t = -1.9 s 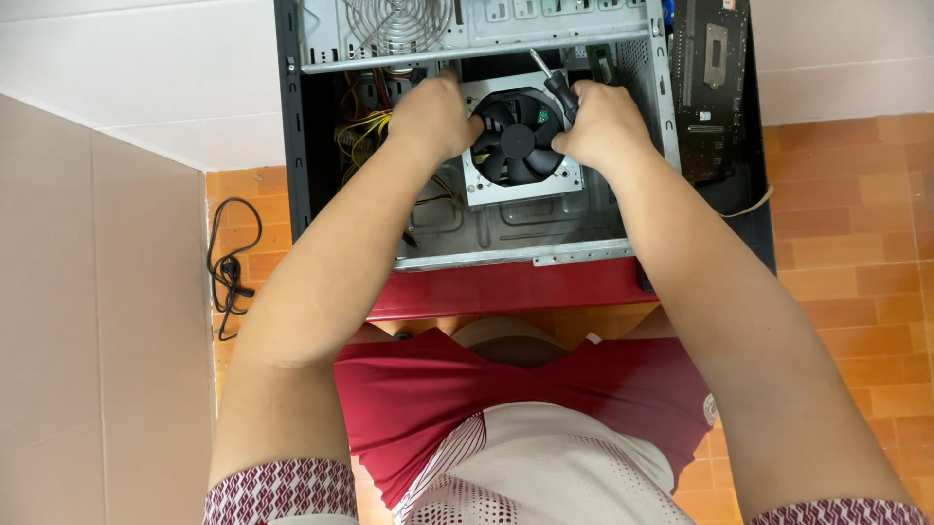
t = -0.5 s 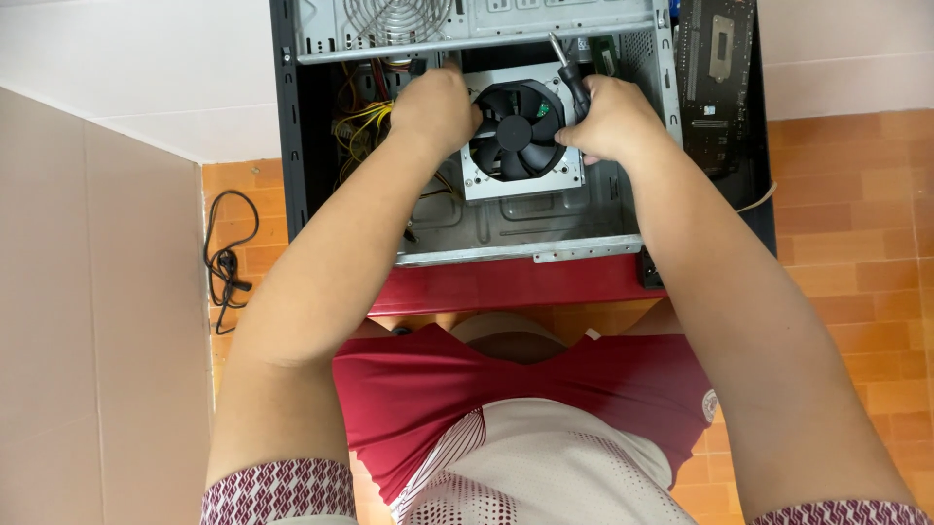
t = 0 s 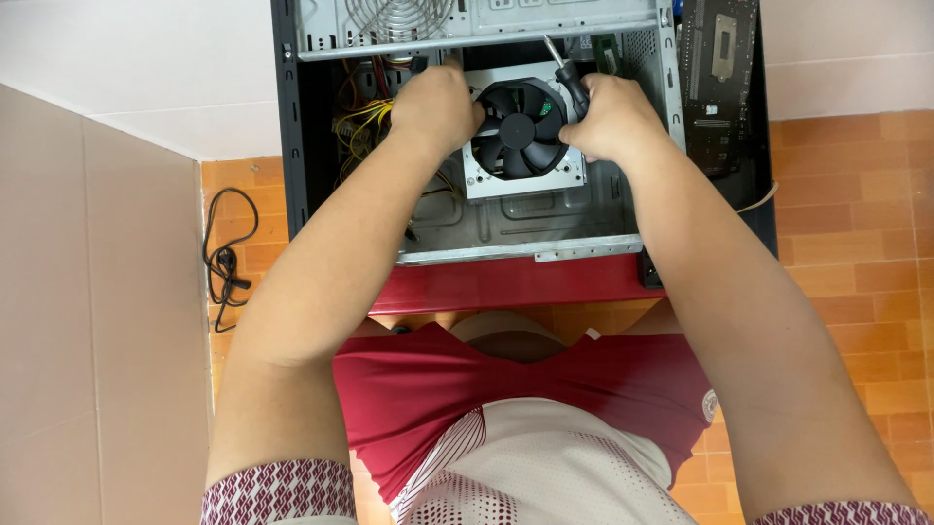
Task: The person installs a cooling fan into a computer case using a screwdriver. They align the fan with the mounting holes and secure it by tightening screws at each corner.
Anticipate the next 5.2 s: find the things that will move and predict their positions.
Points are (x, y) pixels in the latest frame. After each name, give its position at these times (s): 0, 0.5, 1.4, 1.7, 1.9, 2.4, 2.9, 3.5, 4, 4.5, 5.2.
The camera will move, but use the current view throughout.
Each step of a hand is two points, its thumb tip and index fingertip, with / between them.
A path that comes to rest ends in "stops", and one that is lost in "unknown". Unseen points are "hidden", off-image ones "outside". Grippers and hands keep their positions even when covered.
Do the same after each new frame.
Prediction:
black cooling fan on silver bracket: (518, 131) (519, 131) (518, 132) (519, 131) (521, 131) (520, 131) (514, 147) stops
black-handled screwdriver: (569, 76) (567, 77) (566, 76) (566, 79) (567, 79) (572, 88) (562, 101) (589, 65) (568, 87) (567, 88) (526, 365)
left hand: (476, 107)/(449, 92) (479, 107)/(450, 92) (480, 109)/(448, 88) (524, 187)/(506, 59) (535, 211)/(540, 72) (529, 210)/(535, 73) (511, 227)/(544, 83) (510, 233)/(542, 91) (511, 235)/(543, 91) (505, 231)/(566, 124) (498, 236)/(565, 138)
right hand: (566, 134)/(571, 114) (566, 130)/(567, 111) (569, 132)/(566, 111) (565, 132)/(568, 112) (563, 133)/(569, 108) (562, 144)/(571, 115) (554, 166)/(554, 130) (571, 116)/(572, 93) (557, 138)/(569, 121) (566, 133)/(570, 125) (503, 373)/(511, 378)

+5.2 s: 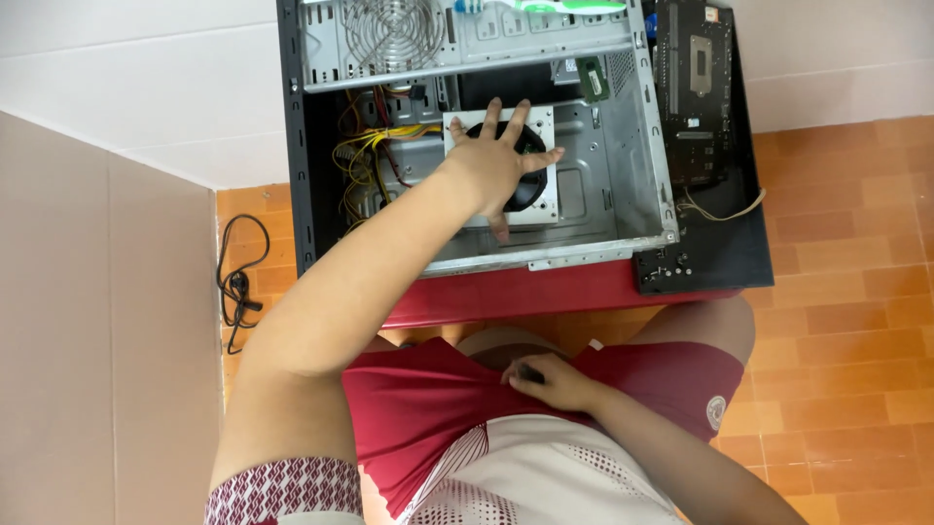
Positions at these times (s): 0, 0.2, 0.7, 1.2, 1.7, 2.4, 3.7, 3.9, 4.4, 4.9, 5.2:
black-handled screwdriver: (528, 373) (512, 366) (499, 380) (540, 366) (705, 270) (706, 253) (702, 257) (716, 256) (729, 261) (720, 263) (714, 260)
right hand: (505, 382)/(514, 387) (494, 376)/(518, 390) (485, 392)/(513, 396) (518, 385)/(524, 386) (674, 264)/(668, 262) (690, 257)/(693, 255) (677, 259)/(685, 259) (689, 256)/(692, 258) (709, 268)/(702, 271) (704, 272)/(698, 270) (701, 267)/(695, 262)

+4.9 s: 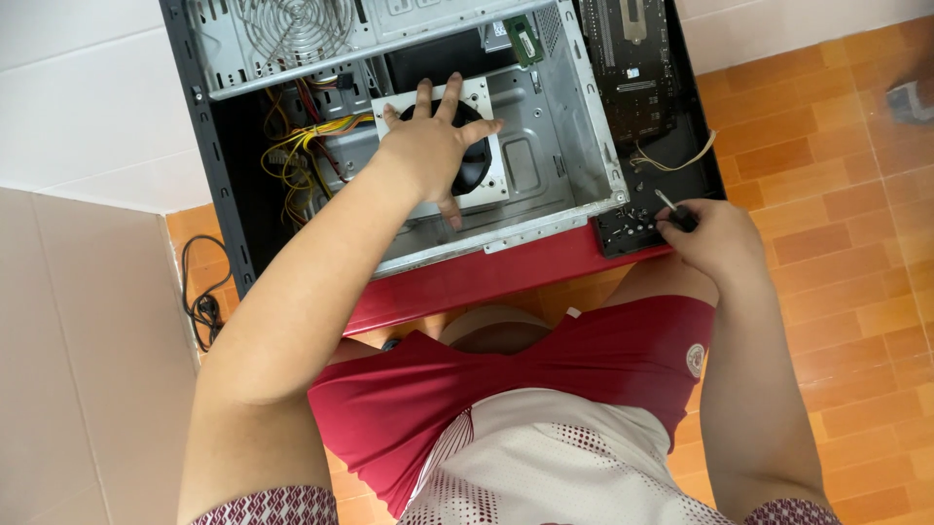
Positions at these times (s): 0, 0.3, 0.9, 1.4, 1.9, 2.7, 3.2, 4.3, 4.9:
black-handled screwdriver: (679, 214) (673, 211) (652, 215) (685, 196) (654, 210) (670, 199) (683, 195) (677, 195) (673, 199)
right hand: (664, 225)/(659, 225) (661, 221)/(655, 216) (657, 233)/(637, 213) (679, 206)/(664, 198) (618, 239)/(649, 223) (648, 226)/(666, 204) (669, 206)/(676, 203) (662, 211)/(672, 207) (659, 211)/(659, 208)

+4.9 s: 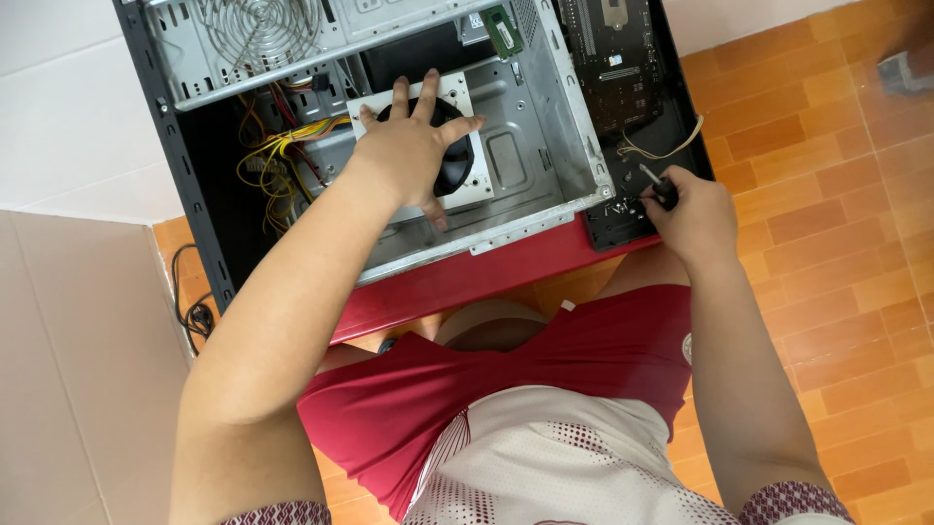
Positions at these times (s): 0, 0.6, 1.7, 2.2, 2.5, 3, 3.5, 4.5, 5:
black-handled screwdriver: (663, 188) (659, 192) (673, 185) (650, 191) (652, 192) (684, 179) (676, 197) (638, 195) (631, 191)
right hand: (650, 200)/(649, 197) (641, 206)/(640, 197) (656, 199)/(656, 193) (626, 211)/(633, 200) (636, 209)/(637, 202) (657, 192)/(656, 187) (649, 218)/(663, 210) (613, 216)/(628, 209) (617, 203)/(625, 206)

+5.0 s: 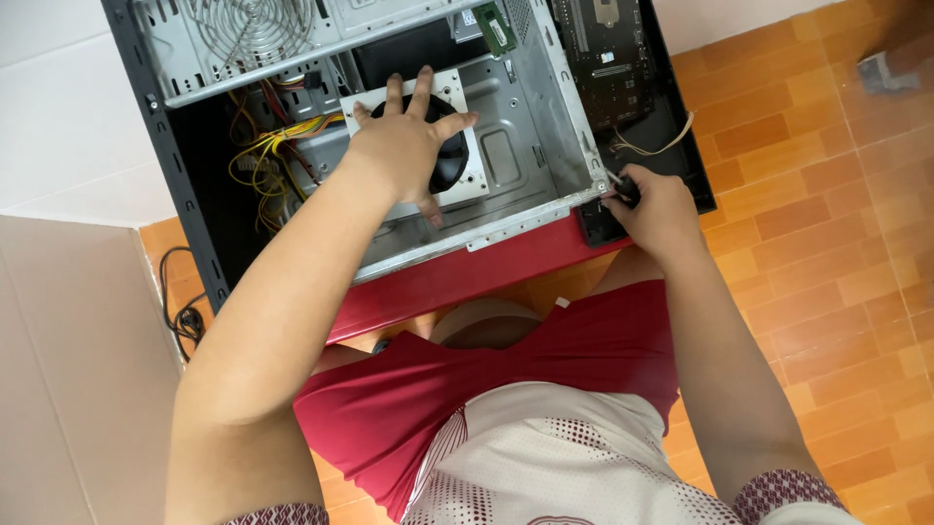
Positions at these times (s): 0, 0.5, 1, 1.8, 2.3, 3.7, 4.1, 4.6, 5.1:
black-handled screwdriver: (623, 187) (623, 186) (619, 193) (616, 191) (615, 193) (461, 42) (445, 46) (449, 38) (454, 32)
right hand: (610, 199)/(617, 202) (610, 198)/(622, 199) (608, 205)/(614, 200) (598, 203)/(609, 197) (603, 205)/(603, 200) (451, 72)/(457, 71) (471, 62)/(468, 64) (466, 61)/(463, 66) (458, 76)/(464, 70)

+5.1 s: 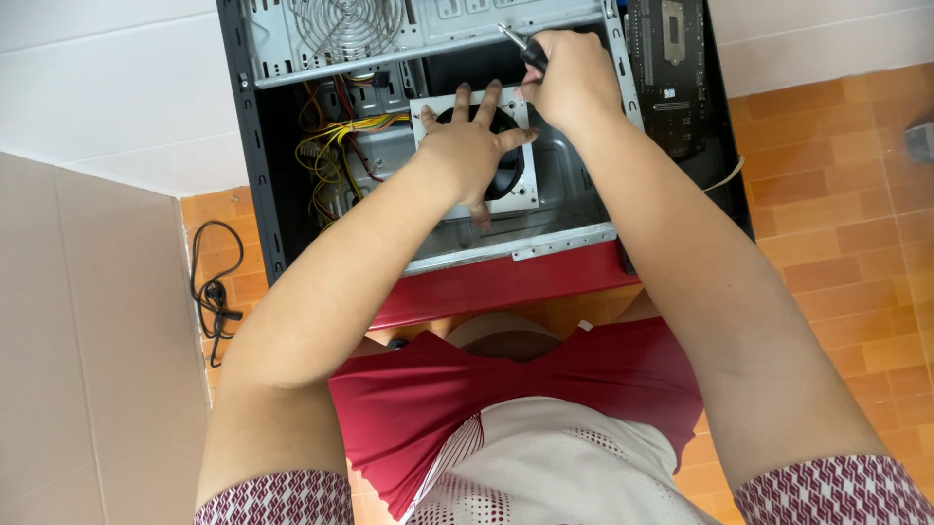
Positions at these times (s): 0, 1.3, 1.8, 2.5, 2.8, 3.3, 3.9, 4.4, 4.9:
black-handled screwdriver: (530, 50) (560, 0) (583, 23) (610, 11) (555, 26) (541, 37) (538, 38) (534, 43) (545, 29)
right hand: (526, 91)/(533, 86) (551, 21)/outside (595, 13)/outside outside/(554, 9) (525, 26)/(540, 23) (512, 41)/(533, 43) (507, 44)/(529, 45) (502, 43)/(520, 59) (529, 22)/(520, 12)

